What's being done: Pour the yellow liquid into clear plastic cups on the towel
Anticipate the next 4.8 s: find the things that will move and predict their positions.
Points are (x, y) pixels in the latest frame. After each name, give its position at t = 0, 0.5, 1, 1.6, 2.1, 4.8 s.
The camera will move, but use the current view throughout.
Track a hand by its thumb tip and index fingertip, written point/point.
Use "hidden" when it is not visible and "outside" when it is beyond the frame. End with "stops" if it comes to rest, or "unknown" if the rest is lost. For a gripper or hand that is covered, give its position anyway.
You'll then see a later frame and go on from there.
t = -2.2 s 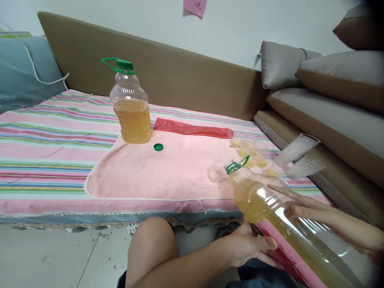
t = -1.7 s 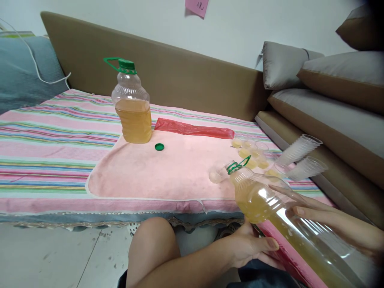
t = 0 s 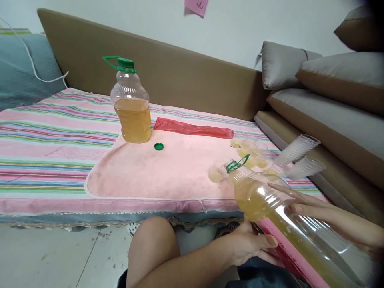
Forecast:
large uncapped plastic bottle with pink label: (296, 226) (296, 226) (296, 226) (288, 220) (242, 201) (121, 133)
left hand: (280, 249)/(274, 219) (282, 250)/(274, 219) (281, 249)/(273, 217) (278, 233)/(258, 182) unknown

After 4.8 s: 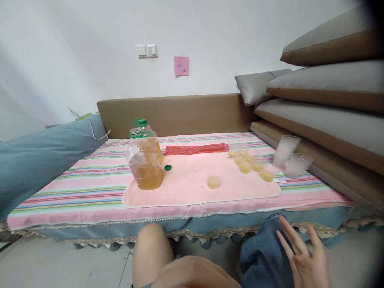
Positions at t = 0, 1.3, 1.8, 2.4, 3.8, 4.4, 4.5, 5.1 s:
clear plastic cup: (213, 181) (213, 181) (214, 179) (226, 173) (255, 171) (255, 171) (255, 171) (255, 176)
right hand: (295, 245)/(305, 224) (229, 175)/(226, 175) (217, 183)/(217, 173) (226, 176)/(229, 169) (255, 173)/(264, 171) (256, 174)/(263, 170) (256, 175)/(263, 170) (291, 167)/(295, 167)

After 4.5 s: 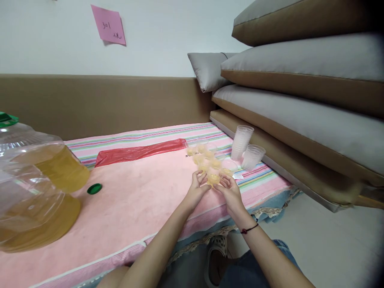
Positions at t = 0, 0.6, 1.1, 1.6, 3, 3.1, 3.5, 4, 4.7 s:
large uncapped plastic bottle with pink label: (30, 204) (30, 204) (30, 204) (30, 204) (30, 204) (30, 204) (30, 204) (37, 206) (38, 213)
clear plastic cup: hidden (255, 153) (253, 154) (257, 150) (162, 203) stops
left hand: (213, 186)/(204, 172) (186, 186)/(183, 191) (156, 193)/(158, 200) (149, 194)/(152, 200) (67, 206)/(83, 206) (62, 207)/(79, 206) outside outside outside
right hand: (214, 184)/(222, 174) (248, 171)/(252, 169) (248, 152)/(267, 138) (253, 145)/(279, 132) (156, 210)/(170, 176) (155, 207)/(171, 172) (65, 209)/(91, 157) outside/(51, 177) outside/(41, 178)

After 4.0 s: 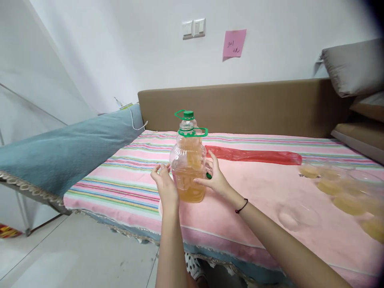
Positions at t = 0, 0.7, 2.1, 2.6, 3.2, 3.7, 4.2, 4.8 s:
large uncapped plastic bottle with pink label: (189, 166) (194, 170) outside outside outside outside outside outside
right hand: (193, 181)/(208, 149) (189, 184)/(215, 148) outside outside outside outside outside outside

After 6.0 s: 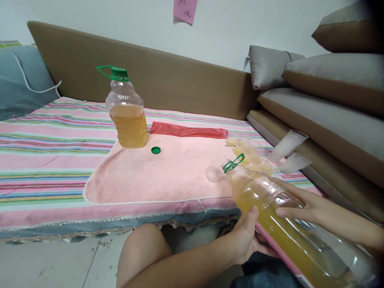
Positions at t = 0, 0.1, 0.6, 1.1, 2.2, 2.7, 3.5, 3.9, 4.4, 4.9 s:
large uncapped plastic bottle with pink label: (291, 225) (291, 225) (291, 223) (291, 223) (292, 223) (292, 222) (291, 222) (289, 218) (276, 210) (209, 169)
left hand: (252, 206)/(269, 206) (251, 207)/(269, 207) (251, 208)/(268, 206) (251, 207)/(268, 205) (252, 206)/(268, 206) (252, 206)/(269, 206) (252, 205)/(268, 206) (251, 196)/(265, 201) (252, 187)/(253, 180) (195, 166)/(196, 149)

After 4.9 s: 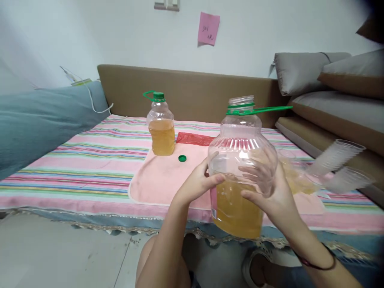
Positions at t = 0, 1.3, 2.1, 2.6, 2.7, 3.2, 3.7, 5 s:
large uncapped plastic bottle with pink label: (241, 176) (158, 150) (159, 146) stops
clear plastic cup: (244, 181) (244, 181) (244, 181) (245, 179) (245, 180) (252, 170) (255, 146) (249, 143)
left hand: (230, 172)/(227, 157) (131, 152)/(139, 154) (231, 164)/(234, 174) (244, 189)/(236, 174) (246, 187)/(237, 175) (255, 174)/(247, 167) (257, 149)/(249, 146) (245, 149)/(240, 142)
right hand: (239, 188)/(263, 146) (155, 163)/(176, 132) (272, 166)/(265, 170) (261, 182)/(255, 181) (261, 182)/(255, 181) (269, 177)/(263, 176) (270, 182)/(265, 179) (277, 176)/(270, 174)

